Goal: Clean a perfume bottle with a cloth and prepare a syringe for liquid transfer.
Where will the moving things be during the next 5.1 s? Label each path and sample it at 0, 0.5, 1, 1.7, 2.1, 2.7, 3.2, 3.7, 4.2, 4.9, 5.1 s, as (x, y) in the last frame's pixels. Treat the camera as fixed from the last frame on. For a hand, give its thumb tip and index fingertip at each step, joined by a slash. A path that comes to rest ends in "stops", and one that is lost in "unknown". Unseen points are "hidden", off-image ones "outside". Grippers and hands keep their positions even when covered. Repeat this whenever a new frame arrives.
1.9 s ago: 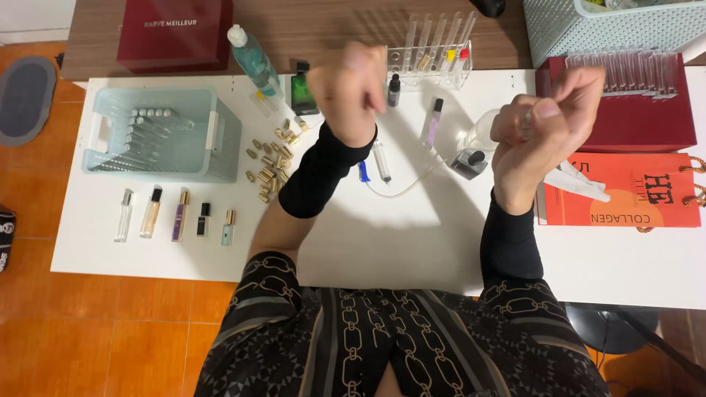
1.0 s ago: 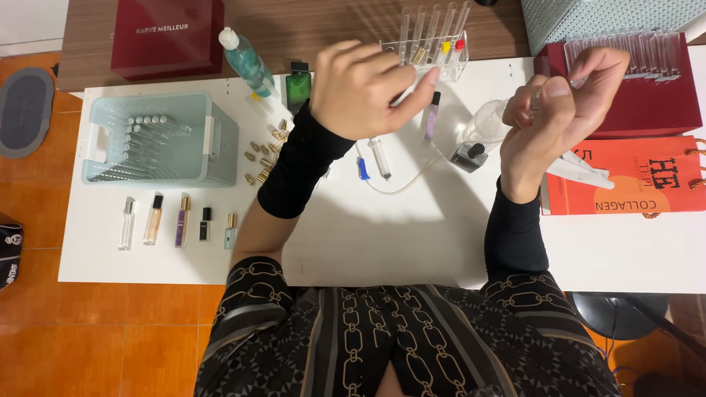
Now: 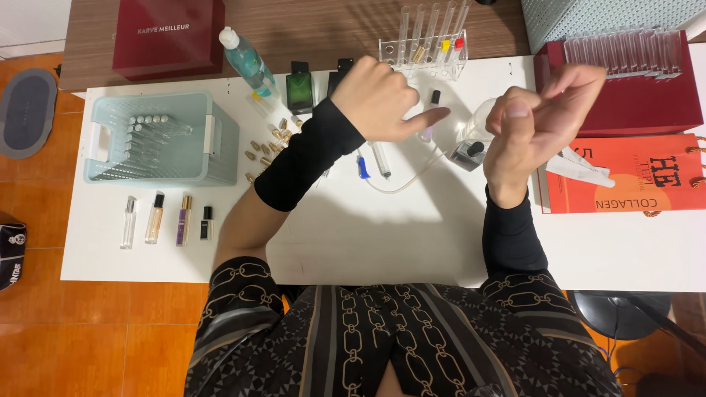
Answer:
clear glass perfume bottle: (529, 103) (527, 103) (528, 100) (520, 109) (451, 119) (341, 98) (264, 83) (368, 134) (392, 144) (381, 124) (369, 95)
silver bottle cap: hidden hidden (324, 166) (324, 166) (324, 166) (324, 166) (327, 166) (388, 89) (383, 104) (362, 92) (356, 77)
left hand: (439, 113)/(383, 111) (284, 61)/(364, 96) (404, 71)/(395, 80) (408, 86)/(387, 105) (443, 145)/(444, 100) unknown
right hand: (521, 97)/(548, 91) (546, 85)/(568, 75) (547, 77)/(561, 77) (539, 88)/(550, 86) (490, 105)/(485, 65) (353, 141)/(349, 130) (335, 172)/(338, 161) (417, 96)/(431, 86) (409, 106)/(413, 99) (374, 151)/(373, 87) (337, 182)/(345, 108)

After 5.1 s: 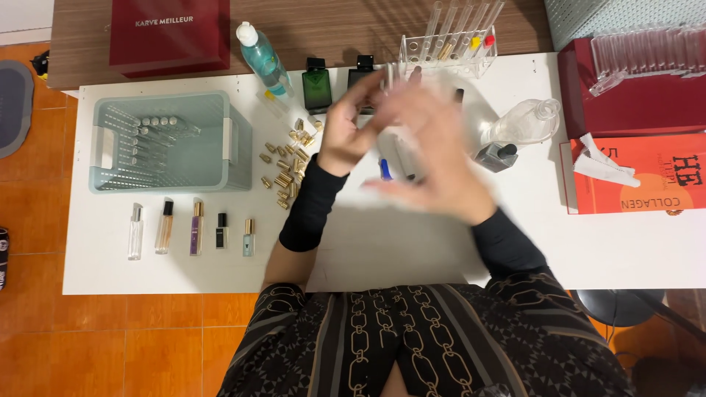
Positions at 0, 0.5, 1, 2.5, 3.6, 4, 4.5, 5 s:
clear glass perfume bottle: (392, 90) (384, 85) (393, 92) (399, 88) (391, 80) (392, 80) (395, 79) (414, 83)
silver bottle cap: (390, 74) (382, 60) (392, 68) (396, 59) (397, 52) (402, 52) (422, 52) (447, 54)
white cleaning cloth: (602, 164) (602, 164) (602, 164) (602, 164) (602, 164) (602, 164) (602, 164) (610, 136)
left hand: (395, 110)/(388, 74) (385, 95)/(371, 52) (395, 102)/(386, 59) (399, 96)/(382, 36) (411, 112)/(378, 29) (411, 110)/(381, 31) (417, 107)/(403, 79) (429, 114)/(403, 37)
right hand: (366, 183)/(380, 107) (248, 323)/(265, 307) (248, 327)/(265, 309) (356, 298)/(362, 289) (258, 324)/(268, 307) (272, 318)/(275, 305) (627, 144)/(635, 140) (606, 145)/(613, 143)

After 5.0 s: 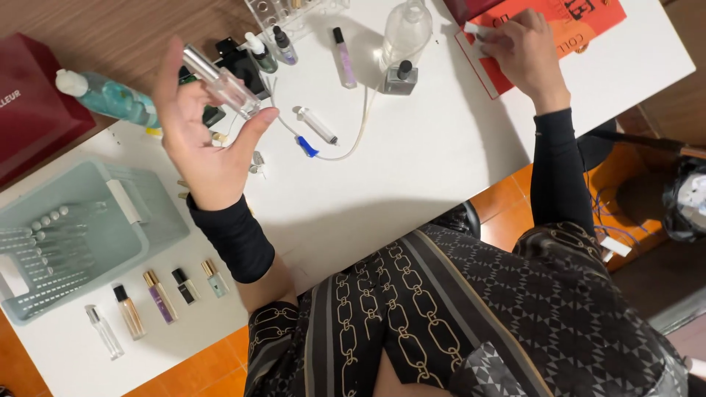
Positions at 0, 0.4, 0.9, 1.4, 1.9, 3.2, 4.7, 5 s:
clear glass perfume bottle: (232, 90) (235, 96) hidden hidden hidden (230, 119) (248, 135) (212, 121)
silver bottle cap: (199, 63) (210, 69) hidden hidden hidden (204, 90) hidden (199, 104)
white cleaning cloth: (480, 39) (467, 97) (210, 149) (171, 161) (205, 151) (170, 143) (211, 141) (188, 150)
left hand: (276, 111)/(177, 53) (277, 116)/(184, 56) (276, 131)/(203, 69) (255, 124)/(175, 60) (246, 121)/(174, 69) (262, 131)/(176, 80) (269, 145)/(200, 95) (259, 139)/(178, 92)
right hand: (491, 45)/(496, 39) (492, 68)/(501, 67) (249, 70)/(262, 45) (221, 118)/(208, 74) (231, 114)/(234, 98) (249, 79)/(243, 86) (238, 120)/(233, 115) (233, 138)/(226, 121)

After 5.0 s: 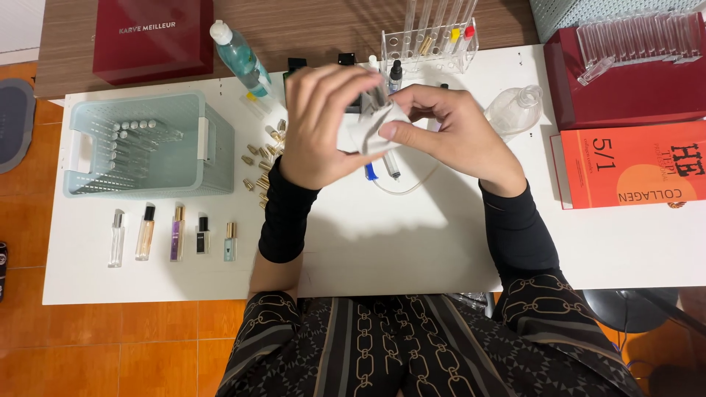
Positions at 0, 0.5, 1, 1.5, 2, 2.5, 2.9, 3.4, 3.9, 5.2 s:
clear glass perfume bottle: (375, 110) (372, 98) (386, 116) (389, 130) (391, 135) (391, 137) (387, 127) (382, 119) (395, 149) (386, 130)
white cleaning cloth: (377, 125) (374, 125) (374, 118) (382, 107) (388, 119) (389, 123) (379, 127) (379, 134) (385, 126) (377, 121)
left hand: (396, 141)/(373, 77) (394, 132)/(364, 71) (397, 141)/(379, 82) (396, 141)/(378, 82) (398, 146)/(382, 87) (397, 149)/(381, 89) (393, 146)/(380, 88) (384, 152)/(374, 90) (396, 157)/(386, 97) (397, 143)/(375, 85)
right hand: (387, 131)/(383, 115) (383, 132)/(373, 102) (389, 116)/(379, 100) (391, 107)/(384, 93) (391, 118)/(383, 112) (392, 120)/(381, 117) (386, 140)/(377, 114) (391, 149)/(400, 105) (392, 129)/(397, 133) (393, 127)/(382, 113)

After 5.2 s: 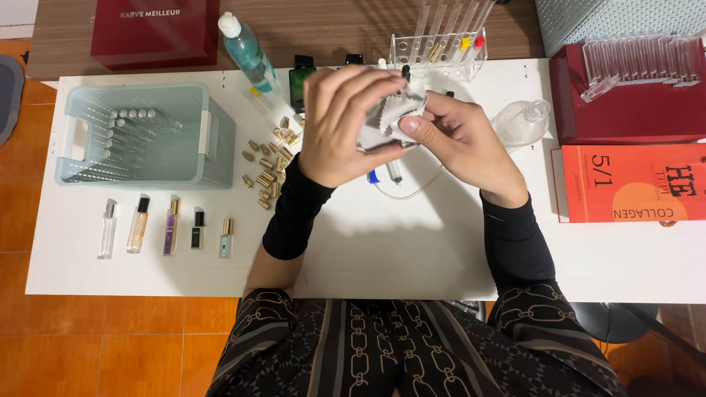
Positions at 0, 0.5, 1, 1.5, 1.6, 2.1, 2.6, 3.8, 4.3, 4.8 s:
clear glass perfume bottle: (402, 128) (403, 132) (396, 108) (396, 131) (401, 135) (405, 140) (403, 143) (400, 136) (398, 129) (395, 130)
white cleaning cloth: (392, 118) (392, 114) (394, 108) (398, 113) (400, 114) (411, 108) (406, 116) (405, 108) (399, 114) (391, 121)
left hand: (410, 142)/(396, 82) (412, 144)/(396, 79) (400, 138)/(390, 67) (399, 145)/(395, 81) (402, 150)/(399, 87) (404, 160)/(400, 96) (403, 155)/(399, 89) (402, 155)/(400, 91) (400, 148)/(392, 90) (398, 150)/(391, 91)
right hand: (407, 125)/(397, 110) (410, 112)/(399, 118) (395, 122)/(389, 100) (394, 129)/(390, 106) (401, 121)/(394, 108) (405, 121)/(398, 106) (401, 127)/(395, 110) (404, 121)/(396, 105) (395, 143)/(392, 109) (401, 132)/(393, 109)

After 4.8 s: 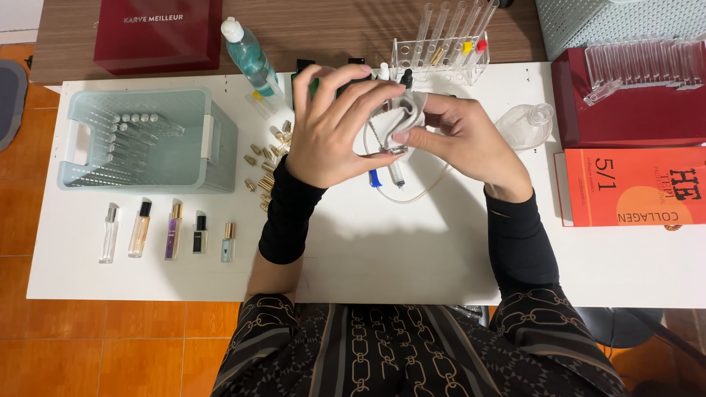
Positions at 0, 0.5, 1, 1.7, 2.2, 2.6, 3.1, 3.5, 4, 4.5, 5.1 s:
clear glass perfume bottle: (397, 130) (400, 137) (395, 133) (404, 141) (395, 128) (400, 130) (397, 122) (390, 117) (396, 118) (396, 121) (399, 127)
white cleaning cloth: (393, 121) (402, 109) (395, 120) (408, 111) (394, 124) (396, 117) (393, 127) (396, 127) (395, 124) (397, 123) (401, 114)
left hand: (400, 150)/(393, 91) (402, 156)/(400, 94) (398, 155)/(390, 91) (405, 162)/(405, 96) (405, 147)/(386, 79) (404, 151)/(391, 81) (405, 145)/(397, 82) (402, 143)/(388, 78) stops
right hand: (403, 133)/(395, 110) (400, 123)/(396, 118) (393, 141)/(389, 116) (403, 125)/(397, 125) (402, 137)/(391, 131) (395, 135)/(403, 136) (398, 150)/(397, 123) (397, 149)/(390, 123) (398, 145)/(395, 123) (398, 147)/(396, 101) (401, 129)/(420, 90)

